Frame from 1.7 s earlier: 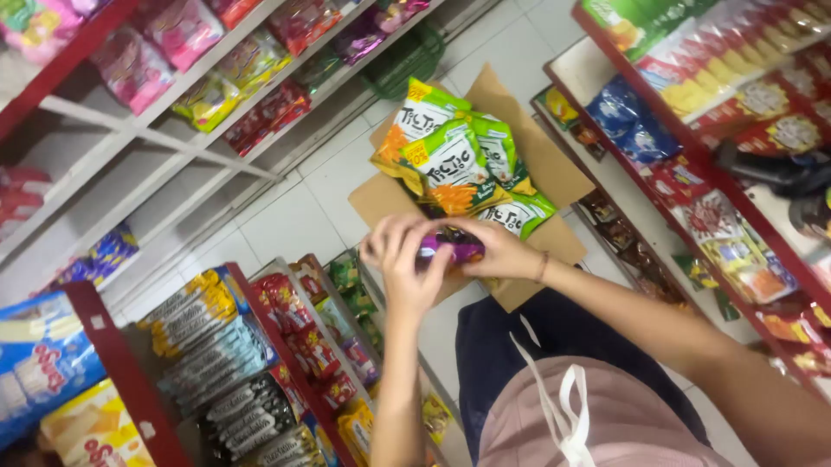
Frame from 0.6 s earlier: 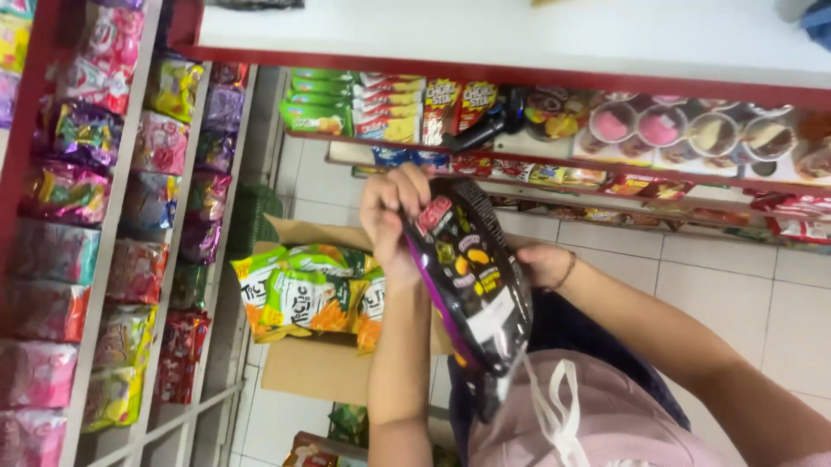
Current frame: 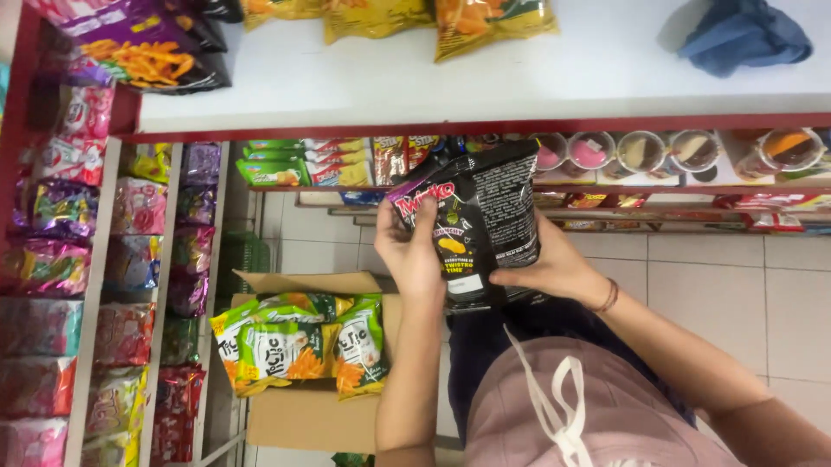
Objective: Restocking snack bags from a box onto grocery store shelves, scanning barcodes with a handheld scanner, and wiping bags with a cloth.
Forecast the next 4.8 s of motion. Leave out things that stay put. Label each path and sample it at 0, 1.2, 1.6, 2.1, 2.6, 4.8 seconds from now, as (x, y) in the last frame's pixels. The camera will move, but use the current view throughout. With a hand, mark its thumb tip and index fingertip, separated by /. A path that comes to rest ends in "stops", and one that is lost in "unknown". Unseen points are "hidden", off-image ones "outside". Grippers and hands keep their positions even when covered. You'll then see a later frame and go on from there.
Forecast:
purple and black Twistko snack bag: (474, 223) (678, 111) (664, 112) (669, 102) (698, 94) (444, 216)
black handheld barcode scanner: (435, 153) (439, 161) (443, 199) (572, 292) (430, 182) hidden
left hand: (431, 199)/(414, 185) (447, 174)/(435, 144) (462, 226)/(443, 221) (589, 325)/(571, 288) (447, 201)/(429, 196) outside
right hand: (495, 277)/(501, 203) (692, 160)/(680, 136) (665, 160)/(663, 134) (664, 156)/(674, 121) (684, 154)/(695, 118) (461, 260)/(464, 212)

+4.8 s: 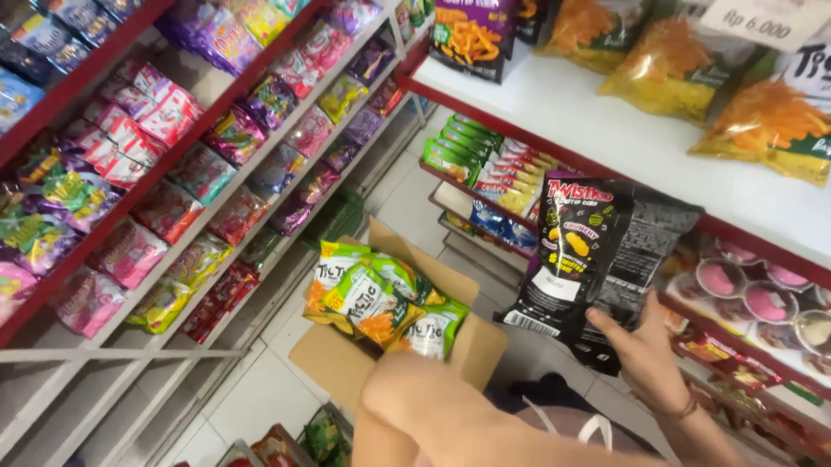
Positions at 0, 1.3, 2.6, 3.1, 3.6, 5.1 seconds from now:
purple and black Twistko snack bag: (595, 266) (450, 26) (468, 20) (475, 33) hidden outside
green Tic Tic snack bag: (430, 332) (430, 332) (430, 332) (430, 332) (430, 332) (459, 315)
left hand: outside/(644, 464) (436, 86)/(419, 48) (450, 80)/(428, 30) (447, 59)/(431, 28) (359, 215)/(327, 197) (416, 286)/(415, 266)
right hand: (591, 311)/(613, 273) (464, 62)/(482, 41) (464, 80)/outside (475, 89)/(513, 30) unknown

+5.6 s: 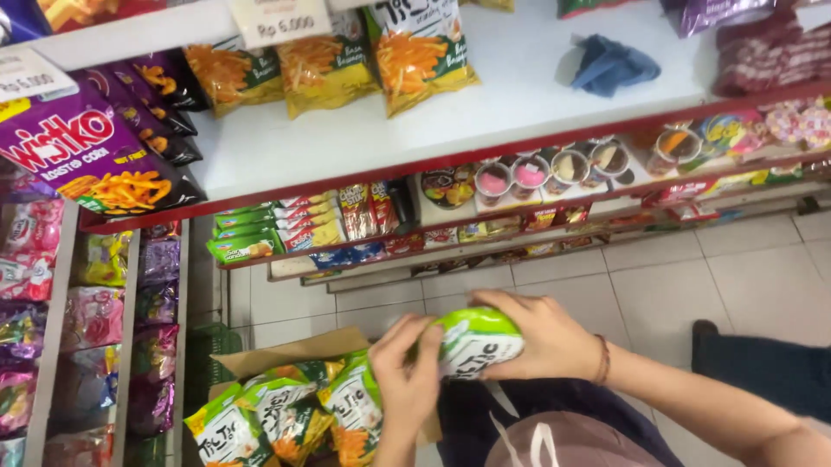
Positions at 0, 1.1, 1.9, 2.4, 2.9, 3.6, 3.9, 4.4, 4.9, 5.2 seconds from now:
green Tic Tic snack bag: (475, 342) (601, 185) (533, 204) (525, 216) (515, 174) (499, 228) (513, 179) (475, 212) (526, 204) (535, 235)
blue cloth: (612, 65) (537, 175) (481, 261) (501, 208) (486, 291) (527, 259) (504, 303) (441, 264) (487, 258) (515, 188)
left hand: (434, 327)/(433, 320) (570, 188)/(507, 157) (490, 296)/(487, 254) (504, 248)/(513, 202) (480, 319)/(488, 293) (541, 293)/(549, 251) (514, 333)/(512, 298) (511, 304)/(442, 287) (487, 293)/(492, 252) (562, 216)/(527, 172)
right hand: (485, 372)/(471, 295) (620, 195)/(611, 161) (557, 172)/(554, 150) (551, 168)/(516, 159) (586, 120)/(541, 112) (535, 160)/(478, 159) (583, 111)/(519, 108) (552, 135)/(516, 124) (553, 191)/(530, 159) (552, 218)/(514, 220)

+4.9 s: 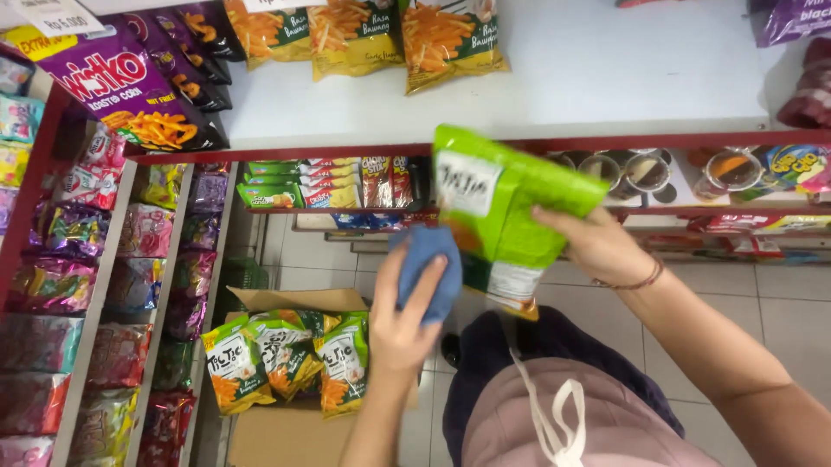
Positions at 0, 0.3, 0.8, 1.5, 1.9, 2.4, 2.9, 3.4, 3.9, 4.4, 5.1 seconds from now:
green Tic Tic snack bag: (509, 218) (516, 249) (515, 233) (556, 239) (596, 237) outside outside outside (786, 248) outside (673, 195)
blue cloth: (427, 272) (448, 215) (514, 304) (486, 214) (548, 243) (620, 164) (632, 85) stops
dark red striped cloth: (812, 88) (812, 88) (812, 88) (812, 88) (812, 88) (812, 88) (812, 88) outside outside (679, 331) (538, 248)
left hand: (443, 300)/(448, 264) (514, 245)/(486, 195) (549, 349)/(551, 309) (510, 240)/(489, 191) (531, 281)/(562, 235) (581, 203)/(631, 149) (830, 100)/outside outside outside (662, 320)/(684, 298) (590, 284)/(595, 253)
right hand: (537, 210)/(525, 172) (534, 237)/(501, 230) (581, 171)/(528, 146) (562, 272)/(558, 219) (618, 231)/(622, 202) outside outside outside (827, 292)/(813, 255) outside (746, 195)/(735, 161)

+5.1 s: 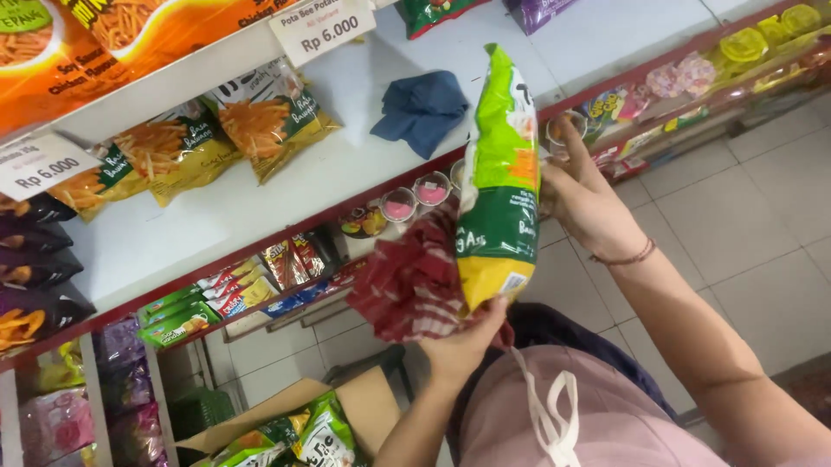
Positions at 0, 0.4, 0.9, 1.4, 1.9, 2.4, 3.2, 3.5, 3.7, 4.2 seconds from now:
green Tic Tic snack bag: (500, 184) (522, 179) (508, 200) (498, 199) (531, 180) (576, 188) (759, 120) (600, 135) (455, 212) (357, 393)
dark red striped cloth: (413, 283) (541, 307) (497, 221) (545, 218) (566, 306) (498, 201) (556, 55) (523, 43) stops
left hand: (471, 296)/(465, 262) (517, 310)/(527, 285) (521, 257)/(478, 204) (545, 256)/(502, 199) (537, 302)/(548, 284) (520, 256)/(484, 191) (597, 93)/(565, 35) (670, 227)/(598, 124) (510, 246)/(437, 218) (313, 428)/(299, 415)
right hand: (555, 159)/(541, 129) (562, 193)/(526, 159) (530, 229)/(506, 169) (559, 235)/(530, 187) (612, 136)/(551, 131) (661, 140)/(593, 123) outside (710, 173)/(621, 124) (563, 257)/(489, 210) (411, 385)/(381, 361)

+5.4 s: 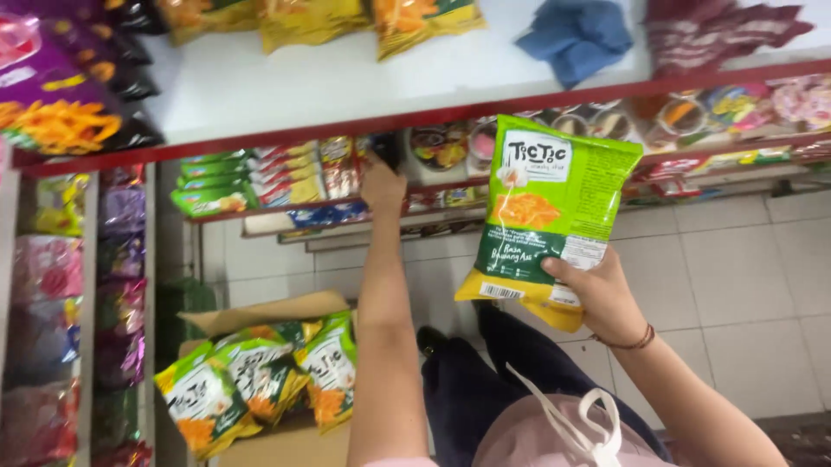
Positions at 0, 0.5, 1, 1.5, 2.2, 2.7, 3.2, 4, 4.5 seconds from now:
black handheld barcode scanner: (384, 152) (400, 171) (571, 325) (452, 254) (397, 173) stops
green Tic Tic snack bag: (552, 218) (672, 148) (652, 142) (659, 138) (630, 176) (490, 190) (598, 4) outside outside
green Tic Tic snack bag: (422, 19) (422, 19) (422, 19) (422, 19) (422, 19) (422, 19) outside (408, 11) outside
left hand: (399, 163)/(364, 142) (419, 186)/(400, 179) (586, 375)/(563, 323) (466, 294)/(447, 267) (409, 190)/(386, 160) (513, 267)/(449, 214) (455, 70)/outside (396, 52)/outside (403, 44)/outside
right hand: (546, 264)/(546, 238) (674, 190)/(662, 169) (643, 184)/(637, 158) (644, 186)/(646, 157) (622, 217)/(624, 196) (535, 265)/(540, 211) (599, 63)/(614, 7) outside outside

